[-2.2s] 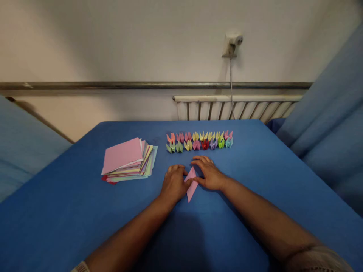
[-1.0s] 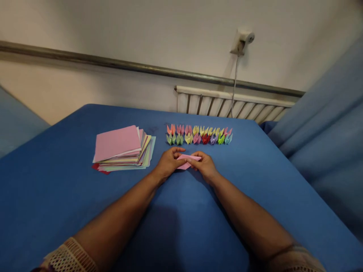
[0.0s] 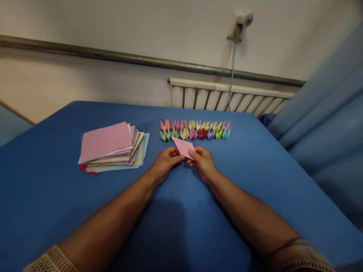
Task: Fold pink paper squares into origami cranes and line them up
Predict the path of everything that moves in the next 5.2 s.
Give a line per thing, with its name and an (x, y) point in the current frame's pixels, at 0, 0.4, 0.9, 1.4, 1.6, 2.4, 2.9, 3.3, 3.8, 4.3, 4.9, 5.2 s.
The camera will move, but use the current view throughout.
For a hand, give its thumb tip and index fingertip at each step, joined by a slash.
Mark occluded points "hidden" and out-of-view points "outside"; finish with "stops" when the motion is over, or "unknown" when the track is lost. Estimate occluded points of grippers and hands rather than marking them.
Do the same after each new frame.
left hand: (187, 158)/(186, 152) (189, 159)/(188, 157) (187, 157)/(185, 153) (190, 162)/(187, 150) (188, 158)/(185, 150) (182, 149)/(181, 152) (185, 154)/(184, 153) (181, 151)/(180, 148) (180, 150)/(180, 146) (180, 151)/(180, 147) (185, 157)/(182, 153) (179, 149)/(173, 138)
right hand: (188, 151)/(190, 154) (186, 153)/(191, 157) (185, 152)/(188, 159) (190, 150)/(190, 159) (190, 150)/(190, 160) (187, 154)/(189, 158) (194, 146)/(191, 157) (185, 156)/(185, 155) (184, 158)/(184, 155) (188, 153)/(187, 156) (185, 154)/(188, 157) (187, 150)/(191, 154)

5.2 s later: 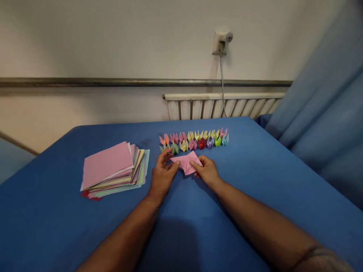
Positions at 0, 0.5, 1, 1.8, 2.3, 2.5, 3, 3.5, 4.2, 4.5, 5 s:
folded pink origami paper: (188, 162) (186, 165) (185, 169) (187, 170) (190, 171) (190, 169) (187, 171) (187, 170) (188, 166) (188, 169) (186, 164)
left hand: (181, 162)/(174, 151) (181, 163)/(177, 167) (185, 169)/(183, 164) (185, 169)/(183, 168) (184, 170)/(180, 173) (184, 169)/(180, 172) (181, 169)/(183, 165) (183, 169)/(183, 166) (179, 165)/(179, 158) (184, 162)/(182, 161) (184, 164)/(180, 164)
right hand: (190, 162)/(194, 166) (189, 164)/(193, 167) (189, 168)/(191, 170) (188, 169)/(190, 162) (195, 166)/(190, 161) (193, 166)/(189, 161) (193, 168)/(187, 163) (193, 168)/(192, 168) (193, 164)/(195, 160) (194, 164)/(194, 159) (190, 166)/(193, 158)

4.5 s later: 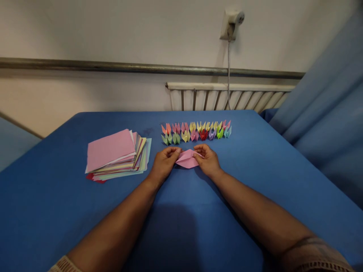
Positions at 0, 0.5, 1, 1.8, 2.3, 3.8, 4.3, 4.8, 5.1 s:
folded pink origami paper: (188, 159) (186, 154) (188, 160) (184, 153) (181, 150) (181, 164) stops
left hand: (184, 151)/(182, 151) (184, 154)/(180, 154) (187, 156)/(187, 157) (181, 151)/(177, 147) (180, 150)/(179, 149) (179, 165)/(182, 156) (183, 168)/(185, 166) (183, 166)/(181, 168) (183, 166)/(181, 168)
right hand: (194, 155)/(194, 150) (190, 156)/(193, 148) (191, 154)/(194, 149) (205, 142)/(197, 150) (189, 154)/(190, 157) (194, 163)/(195, 166) (197, 174)/(191, 165) (200, 178)/(190, 169) (200, 179)/(191, 168)

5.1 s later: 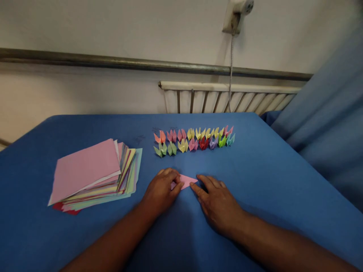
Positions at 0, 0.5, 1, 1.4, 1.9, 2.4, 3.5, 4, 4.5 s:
left hand: (182, 182)/(180, 185) (182, 183)/(180, 185) (182, 182)/(180, 184) (186, 183)/(188, 178) (185, 182)/(187, 180) (185, 183)/(188, 180) (188, 182)/(191, 178) (187, 182)/(189, 178) (185, 183)/(188, 180)

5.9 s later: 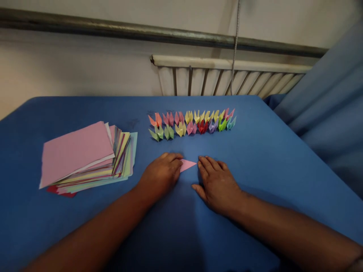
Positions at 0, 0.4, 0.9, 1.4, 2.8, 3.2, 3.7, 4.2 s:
folded pink origami paper: (184, 165) (182, 164) (176, 165) stops
left hand: (182, 167)/(184, 164) (179, 169)/(184, 162) (171, 174)/(176, 167) (170, 179)/(173, 170) (170, 170)/(171, 173) (172, 169)/(171, 172) (167, 169)/(168, 170) (165, 171)/(174, 169)
right hand: (193, 185)/(197, 163) (183, 184)/(185, 160) (182, 177)/(179, 161) (184, 184)/(179, 168) (183, 168)/(183, 170) (183, 169)/(182, 170) (184, 180)/(177, 172) (182, 178)/(174, 170)

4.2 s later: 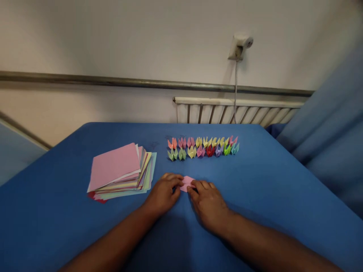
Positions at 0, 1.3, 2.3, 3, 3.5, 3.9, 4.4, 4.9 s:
left hand: (179, 187)/(186, 186) (182, 187)/(188, 182) (185, 189)/(185, 189) (187, 190)/(191, 185) (187, 184)/(189, 184) (188, 188)/(192, 183) (188, 186)/(190, 185) (189, 185)/(190, 186)
right hand: (193, 196)/(187, 187) (193, 198)/(187, 188) (195, 195)/(188, 187) (192, 204)/(188, 188) (192, 204)/(188, 191) (194, 199)/(190, 185) (194, 196)/(189, 184) (196, 183)/(195, 183)

